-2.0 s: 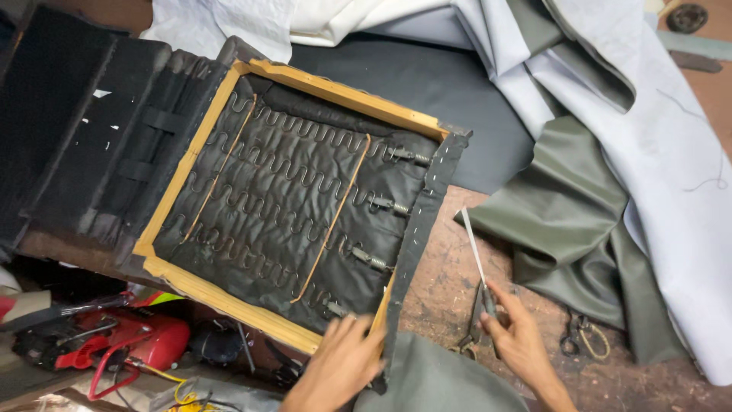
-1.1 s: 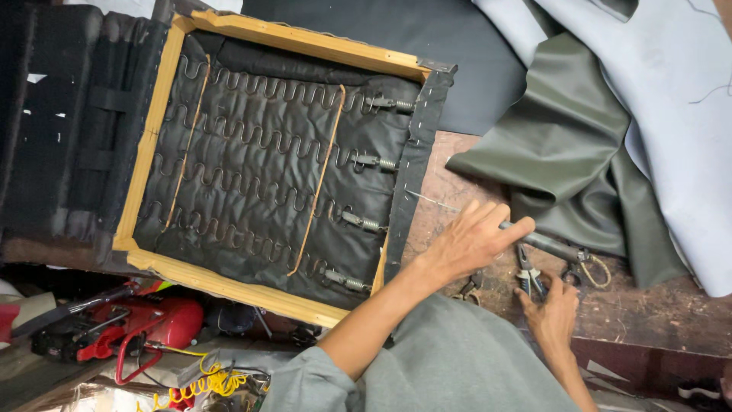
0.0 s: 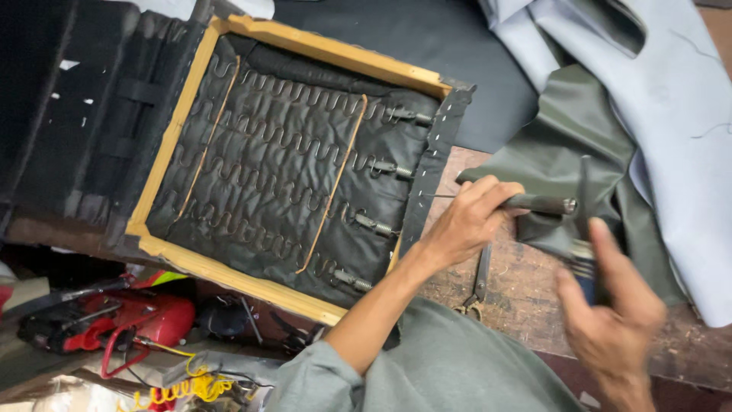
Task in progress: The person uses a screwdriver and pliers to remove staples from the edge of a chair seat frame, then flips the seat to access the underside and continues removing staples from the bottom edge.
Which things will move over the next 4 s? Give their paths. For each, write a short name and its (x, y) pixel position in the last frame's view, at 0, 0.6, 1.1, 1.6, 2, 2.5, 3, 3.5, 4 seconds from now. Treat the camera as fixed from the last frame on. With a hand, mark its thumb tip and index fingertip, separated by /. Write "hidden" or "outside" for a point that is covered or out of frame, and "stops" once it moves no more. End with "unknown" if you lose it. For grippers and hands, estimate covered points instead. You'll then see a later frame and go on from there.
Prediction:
long screwdriver with dark handle: (501, 201) (489, 219) (510, 220) (513, 195) (508, 189) (508, 186) (478, 217) (517, 191) (522, 185)
blue-handled long-nose pliers: (583, 250) (690, 280) (629, 279) (622, 271) (711, 320) (586, 245) (682, 276) (645, 275) (638, 270)
left hand: (507, 213)/(520, 194) (511, 241)/(529, 234) (521, 234)/(549, 231) (533, 212)/(548, 191) (525, 202)/(539, 182) (523, 201)/(537, 179) (501, 233)/(507, 233) (534, 205)/(566, 202) (546, 199)/(564, 182)
right hand: (579, 269)/(628, 225) (646, 284)/(696, 266) (601, 293)/(652, 264) (591, 289)/(642, 256) (640, 295)/(705, 269) (573, 270)/(607, 240) (633, 281)/(703, 267) (609, 287)/(665, 272) (607, 281)/(661, 260)

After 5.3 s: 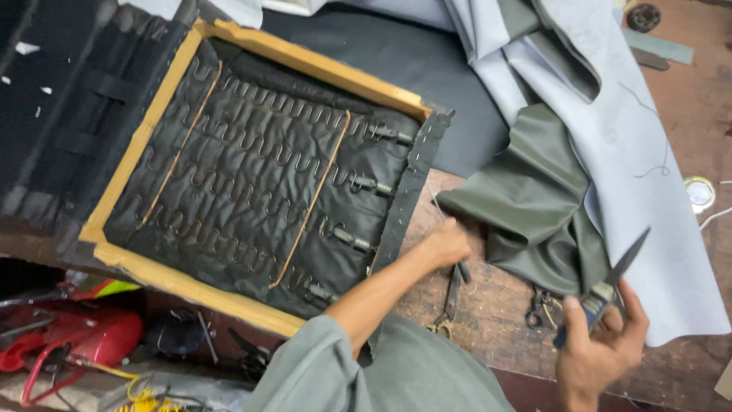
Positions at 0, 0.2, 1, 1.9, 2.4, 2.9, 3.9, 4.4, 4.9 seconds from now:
long screwdriver with dark handle: (452, 238) (477, 232) (493, 212) (494, 187) (497, 188) (503, 172) (492, 198) (502, 185) (501, 181)
blue-handled long-nose pliers: (600, 293) (599, 299) (557, 264) (616, 301) (603, 288) (646, 259) (595, 290) (667, 276) (595, 244)
left hand: (466, 251)/(465, 255) (486, 249)/(507, 254) (508, 222)/(528, 211) (512, 202)/(534, 190) (517, 203)/(535, 187) (522, 177)/(534, 157) (504, 211)/(531, 211) (522, 199)/(539, 185) (524, 190)/(541, 172)
right hand: (572, 299)/(619, 287) (571, 311)/(618, 296) (559, 278)/(607, 267) (587, 307)/(632, 298) (580, 296)/(627, 284) (578, 241)/(616, 230) (573, 297)/(614, 288) (623, 274)/(693, 273) (570, 236)/(617, 219)

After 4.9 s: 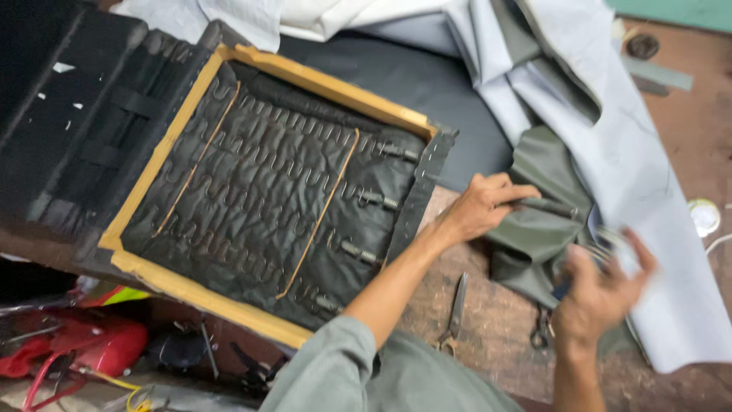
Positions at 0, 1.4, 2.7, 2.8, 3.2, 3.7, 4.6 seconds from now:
long screwdriver with dark handle: (503, 197) (502, 187) (470, 208) (478, 204) (496, 185) (508, 172) (468, 186)
blue-handled long-nose pliers: (595, 257) (591, 292) (604, 282) (592, 289) (586, 289) (604, 273) (577, 263)
left hand: (525, 206)/(541, 188) (511, 203)/(540, 194) (476, 228)/(488, 233) (486, 226)/(508, 227) (503, 202)/(530, 198) (514, 184)/(537, 172) (482, 210)/(497, 212)
right hand: (570, 249)/(616, 233) (568, 299)/(610, 287) (576, 281)/(624, 275) (570, 289)/(616, 281) (561, 295)/(604, 284) (582, 279)/(636, 267) (557, 268)/(598, 253)

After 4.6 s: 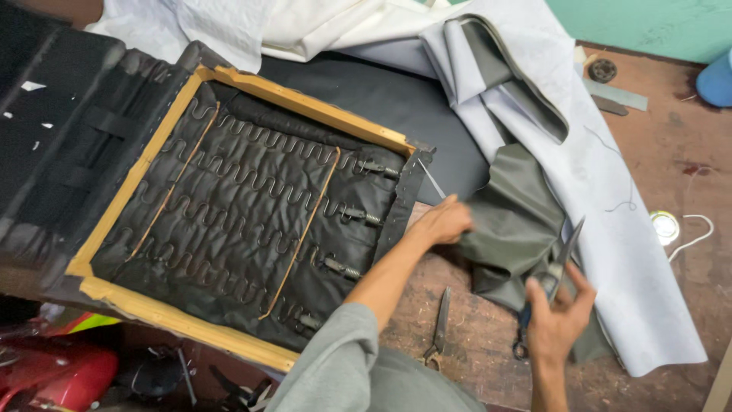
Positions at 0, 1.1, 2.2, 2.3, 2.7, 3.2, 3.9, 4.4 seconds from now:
long screwdriver with dark handle: (447, 206) (484, 182) (469, 208) (471, 202) (472, 199) (476, 201) (476, 195) (474, 206)
blue-handled long-nose pliers: (551, 277) (614, 273) (590, 283) (586, 291) (581, 319) (551, 310) (603, 278) (582, 318)
left hand: (461, 228)/(475, 230) (497, 192)/(515, 180) (480, 220)/(502, 217) (482, 216)/(501, 212) (481, 219)/(505, 217) (485, 214)/(508, 209) (486, 211)/(504, 204) (482, 227)/(502, 222)
right hand: (533, 282)/(570, 267) (580, 259)/(637, 259) (565, 281)/(606, 275) (562, 294)/(601, 287) (561, 323)/(599, 316) (535, 314)/(568, 300) (576, 290)/(622, 278) (566, 324)/(598, 306)

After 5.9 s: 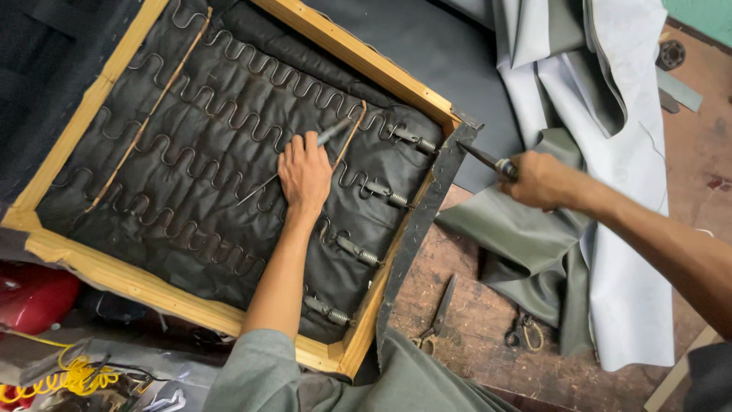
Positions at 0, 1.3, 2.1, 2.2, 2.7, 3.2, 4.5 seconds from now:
long screwdriver with dark handle: (295, 162) (301, 161) (299, 163) (298, 161) (389, 193) (524, 236) (507, 205)
blue-handled long-nose pliers: (506, 168) (512, 135) (479, 197) (473, 203) (426, 272) stops
left hand: (318, 143)/(312, 141) (323, 144)/(318, 140) (320, 148)/(316, 145) (320, 146)/(316, 143) (426, 205)/(426, 200) (444, 172)/(446, 160) (402, 149)/(404, 135)
right hand: (504, 185)/(512, 184) (534, 154)/(545, 159) (460, 201)/(470, 216) (459, 212)/(465, 220) (480, 276)/(504, 251) (532, 264)/(536, 233) (510, 229)/(503, 201)

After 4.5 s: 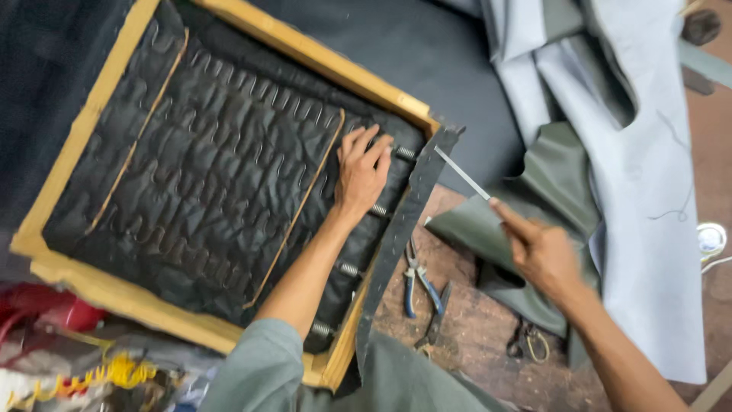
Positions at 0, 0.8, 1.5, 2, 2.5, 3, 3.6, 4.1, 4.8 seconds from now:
long screwdriver with dark handle: (501, 211) (485, 206) (473, 203) (469, 201) (479, 249) (465, 261) (460, 256) stops
blue-handled long-nose pliers: (416, 277) (416, 277) (416, 277) (416, 277) (416, 277) (416, 277) (416, 277) (422, 275) (472, 189)
left hand: (386, 156)/(388, 142) (384, 154)/(386, 142) (188, 62)/(135, 32) (147, 72)/(105, 54) (135, 78)/(71, 33) (449, 144)/(444, 134) (451, 141)/(452, 132) (446, 131)/(447, 122) (434, 126)/(437, 120)
right hand: (503, 237)/(492, 207) (484, 220)/(481, 196) (471, 196)/(466, 189) (466, 191)/(462, 187) (473, 230)/(469, 215) (443, 283)/(457, 262) (404, 288)/(438, 263) (414, 279)/(419, 276) (466, 200)/(461, 196)

